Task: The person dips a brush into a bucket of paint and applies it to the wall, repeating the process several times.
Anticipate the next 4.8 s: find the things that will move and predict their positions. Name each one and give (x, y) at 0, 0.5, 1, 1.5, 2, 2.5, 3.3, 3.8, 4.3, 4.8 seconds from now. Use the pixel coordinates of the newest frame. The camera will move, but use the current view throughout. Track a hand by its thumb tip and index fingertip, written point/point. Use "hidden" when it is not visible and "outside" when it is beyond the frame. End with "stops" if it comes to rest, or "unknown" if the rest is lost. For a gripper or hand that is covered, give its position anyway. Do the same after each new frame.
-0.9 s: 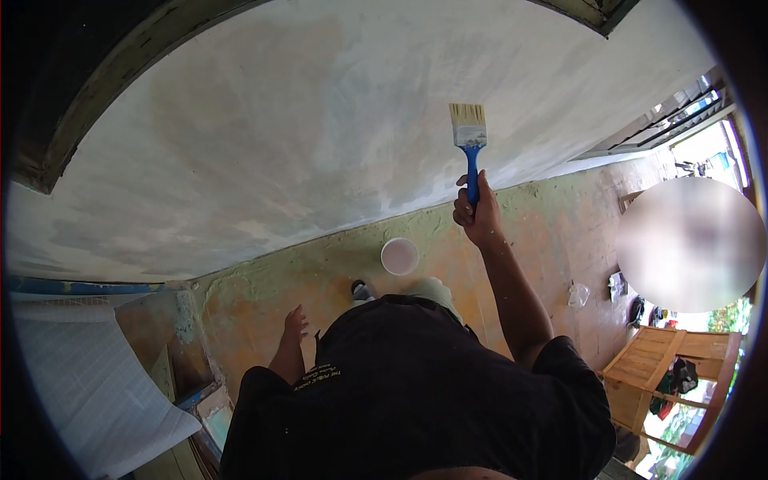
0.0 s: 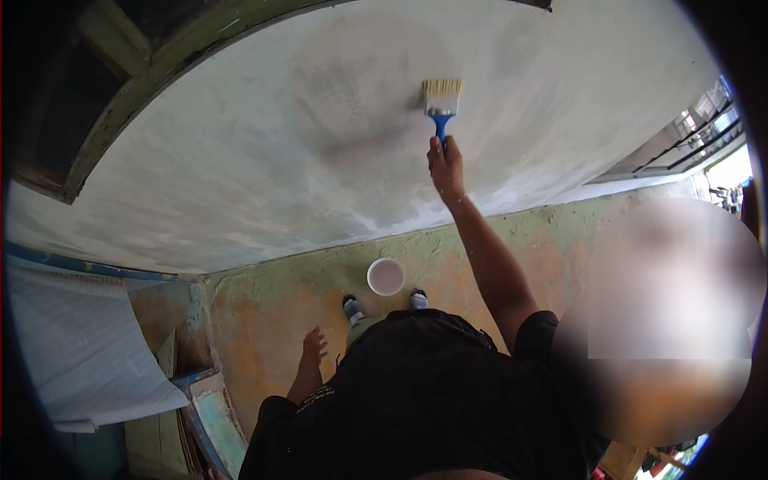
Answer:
blue-handled paintbrush: (442, 114) (436, 184) (448, 141) (460, 100) (443, 165) (455, 130) (450, 184) (488, 83) (446, 182) (443, 184)
left hand: (318, 326)/(317, 330) (341, 355)/(335, 356) (332, 341)/(331, 345) stops
right hand: (433, 138)/(436, 151) (435, 201)/(439, 218) (463, 154)/(430, 167) (472, 109)/(458, 135) (450, 168)/(447, 189) (463, 138)/(457, 156) (455, 187)/(453, 202) (499, 98)/(484, 120) (450, 184)/(446, 200) (453, 191)/(445, 208)

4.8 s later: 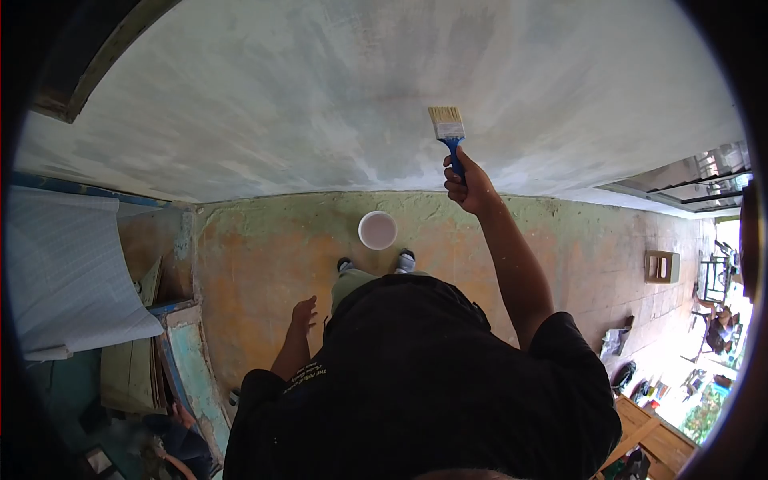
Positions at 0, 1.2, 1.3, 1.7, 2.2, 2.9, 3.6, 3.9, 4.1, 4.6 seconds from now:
blue-handled paintbrush: (451, 138) (367, 257) (365, 261) (375, 233) (375, 231) (376, 232) stops
left hand: (316, 297)/(310, 300) (307, 343)/(303, 347) (317, 334)/(313, 336) (355, 330)/(345, 323) (357, 323)/(350, 319) (358, 321)/(352, 320) stops
right hand: (460, 147)/(449, 163) (370, 273)/(372, 275) (370, 276)/(372, 276) (380, 241)/(384, 240) (379, 232)/(380, 232) (381, 235)/(384, 235) (383, 254)/(385, 246) stops

